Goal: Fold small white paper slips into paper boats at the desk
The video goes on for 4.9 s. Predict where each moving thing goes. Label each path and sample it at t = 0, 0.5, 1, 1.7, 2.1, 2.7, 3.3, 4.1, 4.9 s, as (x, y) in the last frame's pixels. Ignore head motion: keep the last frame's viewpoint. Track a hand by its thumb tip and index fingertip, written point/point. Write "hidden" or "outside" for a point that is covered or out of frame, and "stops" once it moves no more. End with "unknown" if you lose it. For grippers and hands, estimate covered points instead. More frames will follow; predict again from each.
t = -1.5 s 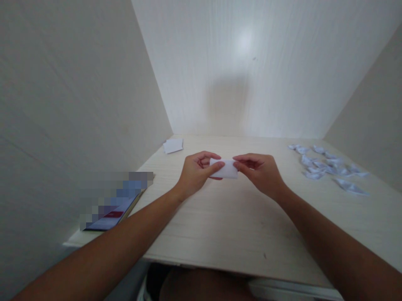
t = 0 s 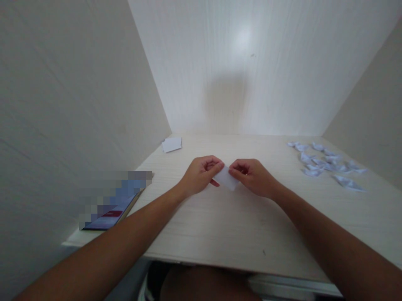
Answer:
left hand: (228, 166)/(225, 170) (228, 167)/(225, 175) (229, 168)/(225, 175) (228, 168)/(226, 172) (226, 165)/(225, 170) (227, 168)/(223, 174) (230, 172)/(217, 178) (231, 173)/(217, 181) (230, 174)/(220, 181)
right hand: (230, 171)/(230, 177) (228, 175)/(230, 182) (226, 174)/(232, 184) (228, 168)/(231, 176) (231, 166)/(232, 173) (230, 167)/(231, 175) (230, 167)/(231, 175) (231, 165)/(233, 173) (233, 163)/(232, 170)

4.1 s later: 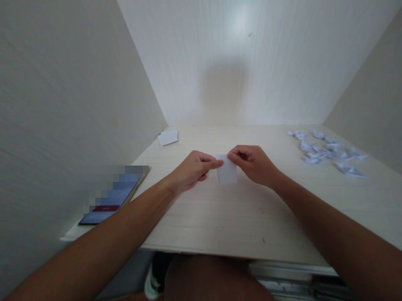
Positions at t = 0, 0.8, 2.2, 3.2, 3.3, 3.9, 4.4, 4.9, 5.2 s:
small folded white paper slip: (227, 169) (227, 165) (233, 160) (230, 179) (232, 176) (233, 177) (239, 153) (217, 157) (214, 159)
left hand: (229, 163)/(215, 172) (228, 164)/(218, 173) (223, 154)/(222, 160) (231, 163)/(220, 169) (232, 164)/(221, 171) (235, 169)/(224, 174) (236, 167)/(229, 161) (218, 150)/(212, 150) (220, 152)/(214, 152)
right hand: (229, 155)/(231, 164) (230, 153)/(230, 160) (236, 148)/(237, 157) (228, 160)/(232, 168) (229, 158)/(234, 166) (229, 157)/(233, 165) (250, 132)/(252, 144) (227, 160)/(230, 165) (226, 172)/(223, 151)

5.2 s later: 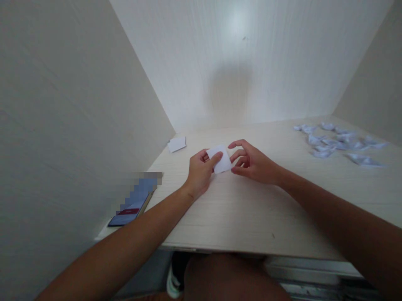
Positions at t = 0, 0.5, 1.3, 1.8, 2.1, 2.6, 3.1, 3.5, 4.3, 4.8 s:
small folded white paper slip: (219, 160) (220, 158) (223, 160) (225, 156) (228, 154) (223, 152) (223, 152) (224, 152) (225, 153) (222, 151)
left hand: (225, 153)/(219, 154) (229, 158)/(224, 153) (230, 160)/(229, 158) (226, 154)/(224, 151) (223, 152)/(227, 149) (224, 151)/(223, 145) (225, 154)/(223, 146) (226, 154)/(223, 147) (228, 157)/(223, 148) (225, 154)/(220, 146)
right hand: (232, 172)/(227, 152) (229, 167)/(227, 166) (229, 165)/(229, 164) (231, 157)/(233, 160) (232, 155)/(236, 160) (228, 160)/(230, 158) (232, 153)/(233, 159) (230, 154)/(235, 148) (230, 152)/(230, 146) (228, 158)/(227, 144)

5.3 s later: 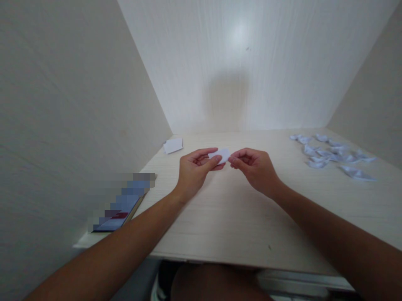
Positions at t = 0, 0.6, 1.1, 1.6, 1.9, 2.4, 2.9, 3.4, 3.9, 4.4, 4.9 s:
small folded white paper slip: (220, 156) (223, 159) (224, 161) (224, 160) (225, 160) (226, 164) (226, 165) (228, 172) stops
left hand: (223, 158)/(218, 150) (226, 161)/(221, 153) (227, 163)/(222, 155) (223, 160)/(221, 150) (222, 158)/(219, 152) (226, 162)/(223, 158) (226, 164)/(225, 163) (229, 167)/(227, 170) (229, 170)/(228, 169) (228, 170)/(223, 166) (229, 171)/(224, 173)
right hand: (227, 159)/(231, 162) (229, 156)/(231, 153) (230, 156)/(231, 152) (230, 154)/(232, 153) (231, 155)/(233, 154) (230, 160)/(230, 165) (231, 161)/(230, 165) (230, 169)/(229, 173) (230, 172)/(231, 175) (231, 170)/(235, 176) (230, 171)/(235, 177)

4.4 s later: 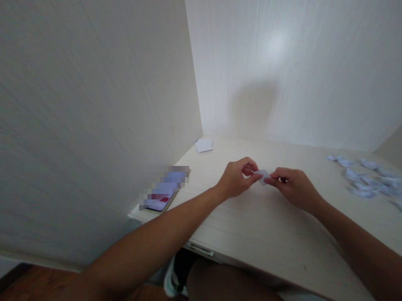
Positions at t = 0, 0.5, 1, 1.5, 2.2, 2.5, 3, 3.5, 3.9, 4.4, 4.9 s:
small folded white paper slip: (263, 176) (262, 178) (262, 176) (262, 176) (264, 170) (264, 171) (268, 168) (273, 164) stops
left hand: (263, 177)/(257, 173) (263, 178)/(257, 179) (265, 174)/(257, 166) (262, 172)/(255, 163) (268, 181)/(258, 168) (268, 183)/(258, 170) (269, 181)/(259, 167) (270, 174)/(255, 156) (273, 176)/(263, 168) (269, 168)/(264, 170) (267, 169)/(264, 173)
right hand: (265, 178)/(267, 185) (264, 179)/(267, 185) (263, 177)/(268, 186) (263, 178)/(266, 186) (264, 174)/(267, 181) (264, 173)/(267, 181) (266, 170)/(270, 178) (269, 171)/(271, 175) (271, 169)/(274, 176) (267, 173)/(267, 173) (267, 172)/(267, 174)

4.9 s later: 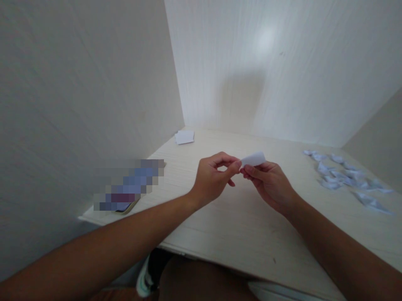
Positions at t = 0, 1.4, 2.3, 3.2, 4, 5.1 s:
small folded white paper slip: (252, 160) (248, 161) (247, 162) (249, 162) (245, 168) (241, 166)
right hand: (244, 167)/(244, 168) (241, 172)/(242, 172) (240, 171)/(241, 175) (238, 172)/(239, 177) (233, 177)/(235, 184) (234, 174)/(237, 180)

